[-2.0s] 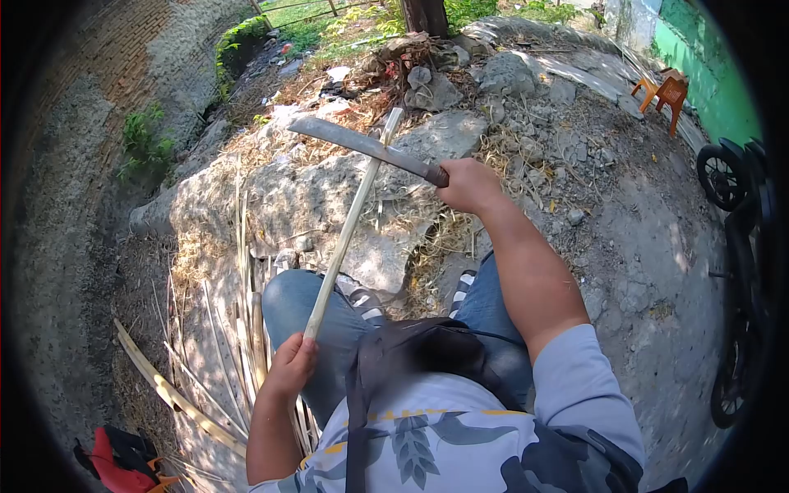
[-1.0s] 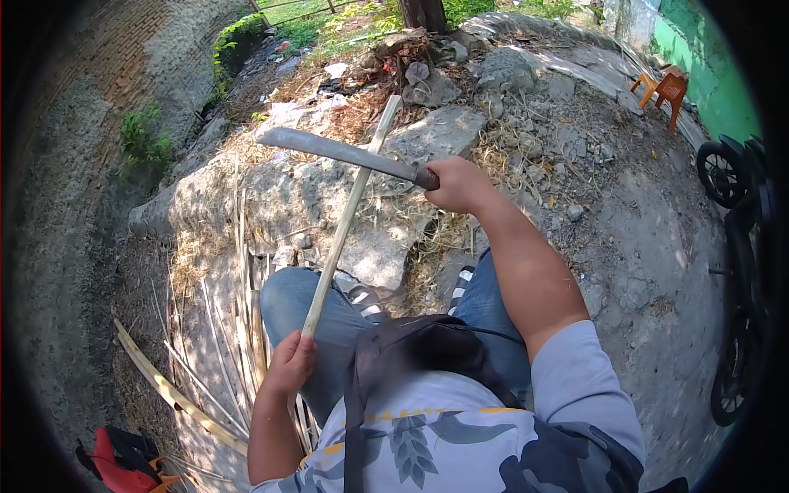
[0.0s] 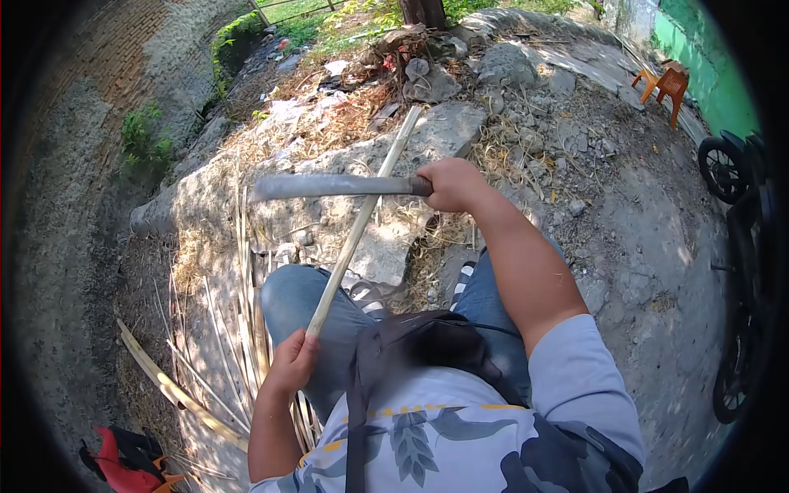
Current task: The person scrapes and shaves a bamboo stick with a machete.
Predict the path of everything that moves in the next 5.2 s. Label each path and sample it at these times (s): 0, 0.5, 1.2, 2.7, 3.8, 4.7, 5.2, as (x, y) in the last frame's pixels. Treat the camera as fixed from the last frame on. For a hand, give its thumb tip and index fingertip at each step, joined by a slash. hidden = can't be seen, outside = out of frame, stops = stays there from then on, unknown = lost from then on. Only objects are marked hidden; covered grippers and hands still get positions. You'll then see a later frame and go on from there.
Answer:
machete with a brown handle: (348, 185) (341, 190) (353, 163) (404, 102) (462, 71) (348, 162) (350, 167)
long pale bamboo stick: (359, 224) (358, 218) (359, 216) (362, 227) (351, 210) (343, 201) (340, 206)
left hand: (313, 334)/(316, 351) (313, 332)/(317, 347) (313, 331)/(316, 348) (314, 333)/(316, 350) (309, 331)/(315, 346) (309, 321)/(316, 337) (314, 322)/(312, 335)
right hand: (430, 193)/(427, 185) (426, 199)/(423, 191) (435, 190)/(433, 180) (459, 163)/(460, 154) (468, 144)/(475, 142) (430, 190)/(429, 181) (429, 192)/(428, 183)

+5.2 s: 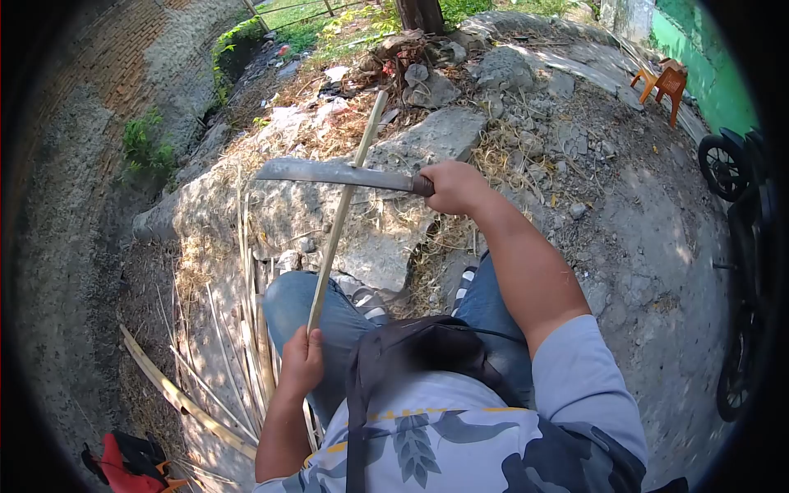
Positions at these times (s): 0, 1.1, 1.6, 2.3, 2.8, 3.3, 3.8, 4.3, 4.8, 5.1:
machete with a brown handle: (350, 175) (329, 240) (334, 209) (329, 217) (352, 179) (333, 206) (324, 265) (348, 171) (356, 161) (337, 195)
long pale bamboo stick: (340, 214) (353, 212) (349, 210) (345, 207) (356, 212) (347, 209) (342, 212) (340, 207) (358, 223) (344, 226)
left hand: (316, 329)/(314, 341) (318, 331)/(317, 343) (317, 328)/(319, 340) (316, 328)/(319, 339) (320, 329)/(317, 341) (316, 333)/(316, 346) (315, 329)/(319, 340) (314, 328)/(319, 340) (314, 345)/(318, 356) (315, 350)/(319, 357)
right hand: (428, 199)/(427, 190) (417, 226)/(408, 219) (419, 216)/(417, 209) (417, 223)/(411, 216) (436, 201)/(432, 195) (421, 215)/(416, 207) (404, 241)/(396, 233) (430, 202)/(428, 192) (435, 191)/(435, 183) (420, 212)/(417, 202)

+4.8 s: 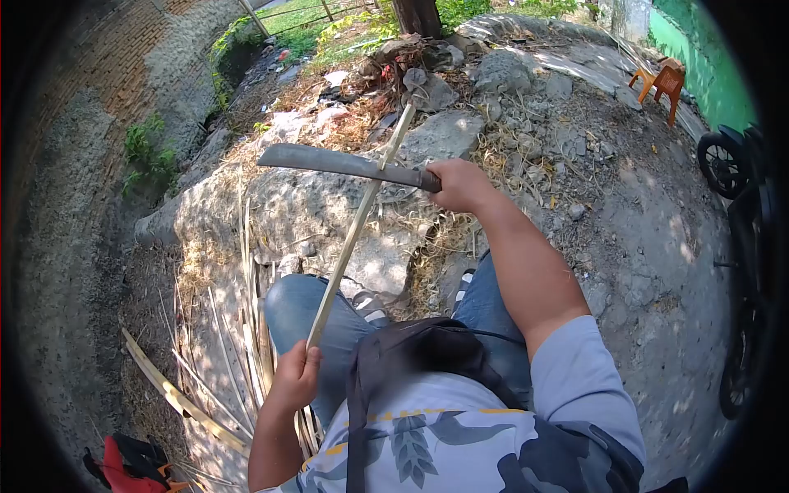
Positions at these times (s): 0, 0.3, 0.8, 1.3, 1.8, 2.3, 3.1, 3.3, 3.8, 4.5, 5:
machete with a brown handle: (354, 165) (335, 199) (346, 179) (325, 267) (348, 188) (352, 184) (357, 191) (337, 207) (357, 172) (337, 225) (346, 159)
long pale bamboo stick: (356, 227) (343, 230) (341, 247) (340, 244) (346, 263) (314, 251) (317, 266) (322, 257) (338, 263) (316, 257) (303, 244)
left hand: (313, 347)/(317, 358) (315, 351)/(319, 359) (303, 371)/(306, 381) (317, 364)/(320, 372) (308, 375)/(310, 385) (285, 373)/(290, 384) (288, 380)/(290, 391) (298, 375)/(302, 386) (299, 377)/(302, 387) (286, 372)/(288, 383) (280, 379)/(287, 390)
right hand: (432, 194)/(432, 186) (417, 215)/(414, 206) (427, 198)/(424, 192) (405, 248)/(399, 239) (421, 220)/(417, 214) (435, 198)/(429, 191) (434, 205)/(429, 197) (418, 223)/(412, 217) (431, 201)/(427, 193) (421, 218)/(412, 210) (408, 215)/(411, 209)

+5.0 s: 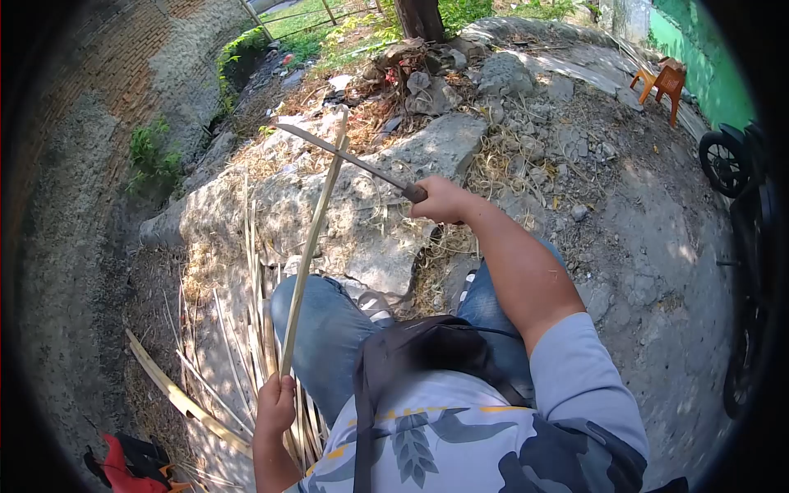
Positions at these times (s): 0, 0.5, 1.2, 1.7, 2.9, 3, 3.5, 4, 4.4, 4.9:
machete with a brown handle: (353, 160) (331, 266) (348, 176) (395, 131) (326, 213) (358, 150) (320, 246) (318, 267) (340, 202) (356, 169)
long pale bamboo stick: (309, 244) (321, 245) (332, 258) (332, 260) (357, 188) (354, 198) (353, 207) (355, 209) (349, 226) (345, 238)
left hand: (286, 376)/(292, 387) (297, 361)/(301, 371) (300, 372)/(303, 385) (292, 376)/(296, 389) (326, 301)/(326, 315) (324, 310)/(323, 321) (345, 327)/(338, 327) (350, 325)/(342, 329) (339, 340)/(332, 342) (331, 357)/(323, 359)
right hand: (412, 215)/(415, 209) (410, 242)/(402, 232) (408, 220)/(412, 210) (445, 181)/(448, 174) (412, 220)/(409, 211) (427, 196)/(426, 188) (402, 238)/(402, 227) (401, 250)/(396, 241) (423, 215)/(419, 206) (430, 204)/(429, 194)

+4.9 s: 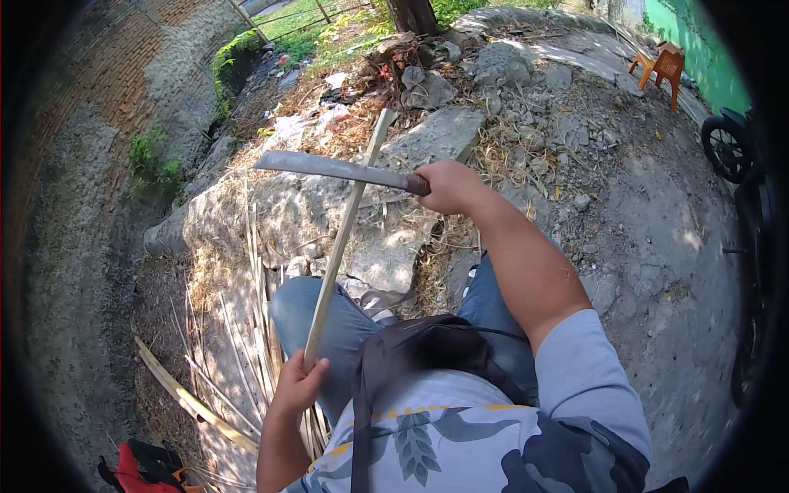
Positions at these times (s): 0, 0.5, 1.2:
machete with a brown handle: (348, 170) (326, 277) (324, 270)
right hand: (425, 202)/(424, 192) (409, 245)/(399, 239) (408, 242)/(400, 233)

